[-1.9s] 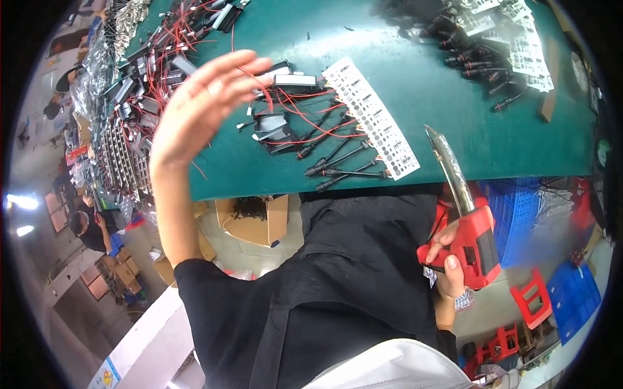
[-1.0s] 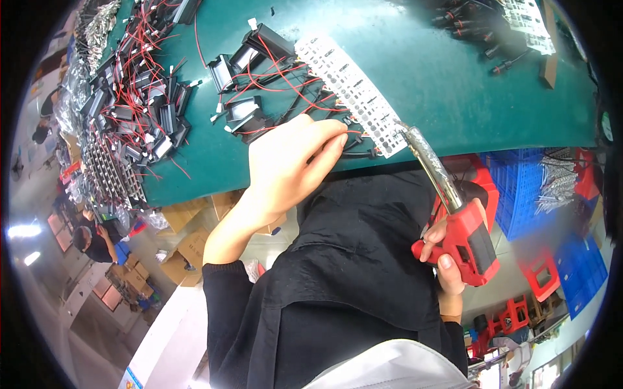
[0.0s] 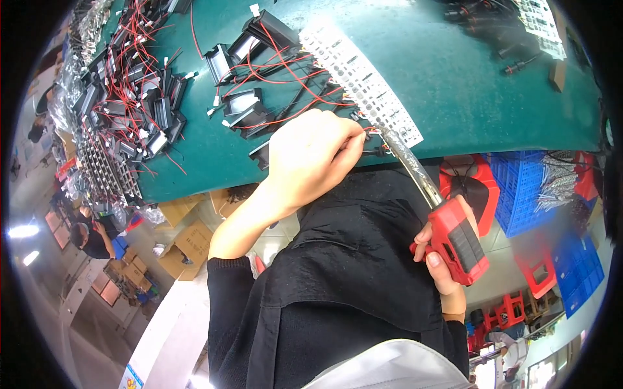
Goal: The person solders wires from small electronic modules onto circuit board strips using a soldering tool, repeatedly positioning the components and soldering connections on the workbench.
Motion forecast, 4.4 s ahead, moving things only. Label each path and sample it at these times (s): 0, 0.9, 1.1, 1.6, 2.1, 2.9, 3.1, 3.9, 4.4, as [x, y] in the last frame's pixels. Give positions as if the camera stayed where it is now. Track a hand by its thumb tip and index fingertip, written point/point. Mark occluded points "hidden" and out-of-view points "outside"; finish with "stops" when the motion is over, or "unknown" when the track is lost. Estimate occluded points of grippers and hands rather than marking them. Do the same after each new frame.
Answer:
red soldering gun: [450, 230] [457, 232] [467, 232] [453, 232] [446, 228] [448, 228] [464, 230] [487, 220] [485, 237]
left hand: [353, 134]/[356, 131] [353, 133]/[355, 131] [352, 134]/[355, 131] [357, 131]/[351, 127] [354, 132]/[351, 129] [356, 128]/[354, 127] [353, 127]/[350, 127] [190, 55]/[202, 41] outside
right hand: [429, 252]/[451, 195] [432, 257]/[456, 198] [440, 259]/[465, 195] [428, 255]/[455, 195] [425, 248]/[447, 192] [425, 249]/[449, 193] [434, 255]/[462, 194] [463, 244]/[458, 214] [460, 256]/[474, 211]

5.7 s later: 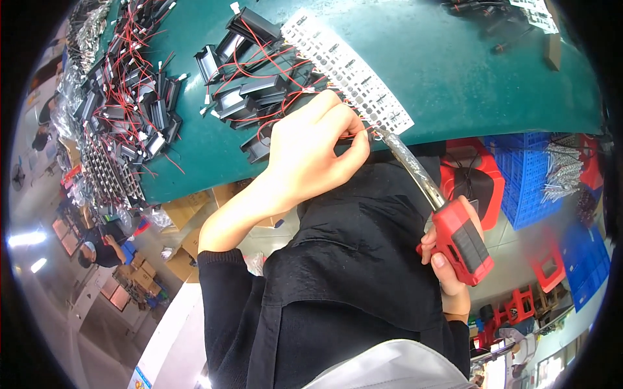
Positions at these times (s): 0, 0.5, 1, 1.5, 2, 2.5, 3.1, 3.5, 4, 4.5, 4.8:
red soldering gun: [455, 231] [465, 233] [463, 234] [477, 227] [490, 194] [492, 209] [470, 215] [464, 213] [463, 215] [490, 212] [532, 146]
white circuit board strip with cables: [350, 72] [350, 72] [350, 72] [350, 72] [350, 72] [350, 72] [350, 72] [350, 72] [350, 72] [340, 62] [338, 89]
black module with red wires: [265, 88] [262, 87] [263, 90] [251, 92] [261, 92] [261, 92] [258, 85] [258, 83] [259, 84] [257, 87] [255, 96]
left hand: [358, 129]/[354, 129] [354, 129]/[350, 129] [356, 131]/[350, 132] [353, 128]/[349, 129] [371, 120]/[358, 113] [357, 109]/[357, 96] [350, 119]/[352, 117] [348, 116]/[350, 114] [348, 116]/[350, 114] [348, 119]/[351, 117] [330, 159]/[333, 154]
right hand: [434, 253]/[454, 197] [441, 261]/[466, 198] [437, 262]/[461, 199] [452, 259]/[475, 187] [470, 238]/[474, 185] [473, 241]/[465, 191] [449, 245]/[470, 177] [442, 240]/[459, 178] [443, 241]/[461, 179] [470, 239]/[489, 167] [529, 188]/[524, 94]

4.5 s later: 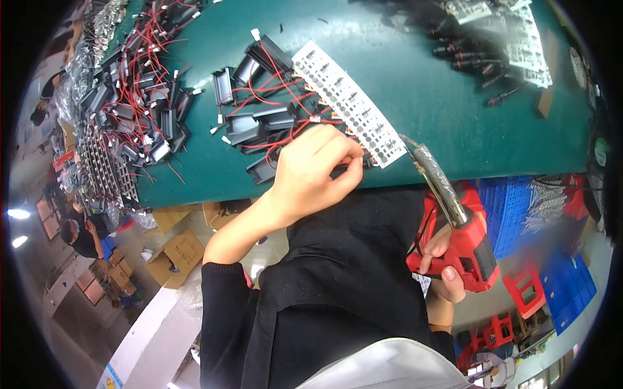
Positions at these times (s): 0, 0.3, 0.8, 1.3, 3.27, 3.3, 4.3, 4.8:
red soldering gun: [467, 243] [508, 189] [528, 127] [524, 127] [521, 103] [524, 110] [550, 153] [546, 142]
white circuit board strip with cables: [350, 102] [345, 127] [347, 129] [348, 129] [79, 176] [84, 161] hidden hidden
white circuit board strip with cables: hidden hidden hidden hidden hidden hidden outside [158, 69]
left hand: [350, 154]/[353, 154] [329, 188]/[333, 185] [323, 203]/[335, 197] [339, 205]/[331, 188] [73, 192]/[69, 188] [86, 187]/[82, 181] outside [199, 78]/[172, 57]
right hand: [448, 266]/[470, 204] [502, 225]/[508, 144] [528, 164]/[520, 97] [527, 162]/[516, 89] [519, 131]/[510, 76] [520, 133]/[511, 78] [542, 179]/[554, 117] [542, 175]/[548, 105]

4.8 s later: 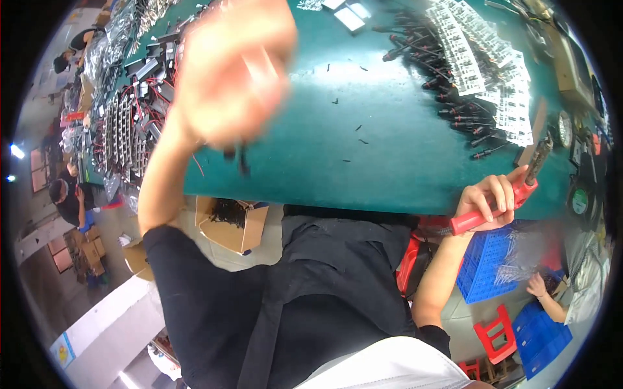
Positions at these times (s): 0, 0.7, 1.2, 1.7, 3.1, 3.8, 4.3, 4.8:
red soldering gun: [519, 190] [518, 188] [510, 191] [509, 194] [433, 204] [397, 210] [390, 206] [401, 209]
white circuit board strip with cables: [259, 78] [396, 76] [342, 141] [341, 148] [348, 146] [352, 141] stops
left hand: [303, 102]/[274, 74] [421, 166]/[417, 135] [378, 200]/[383, 181] [222, 102]/[225, 94] [291, 120]/[299, 106] [303, 134]/[311, 122] stops
right hand: [512, 216]/[525, 161] [508, 214]/[521, 159] [509, 211]/[519, 154] [501, 212]/[508, 158] [422, 228]/[435, 164] [367, 230]/[394, 178] [359, 226]/[387, 175] [368, 229]/[400, 177]

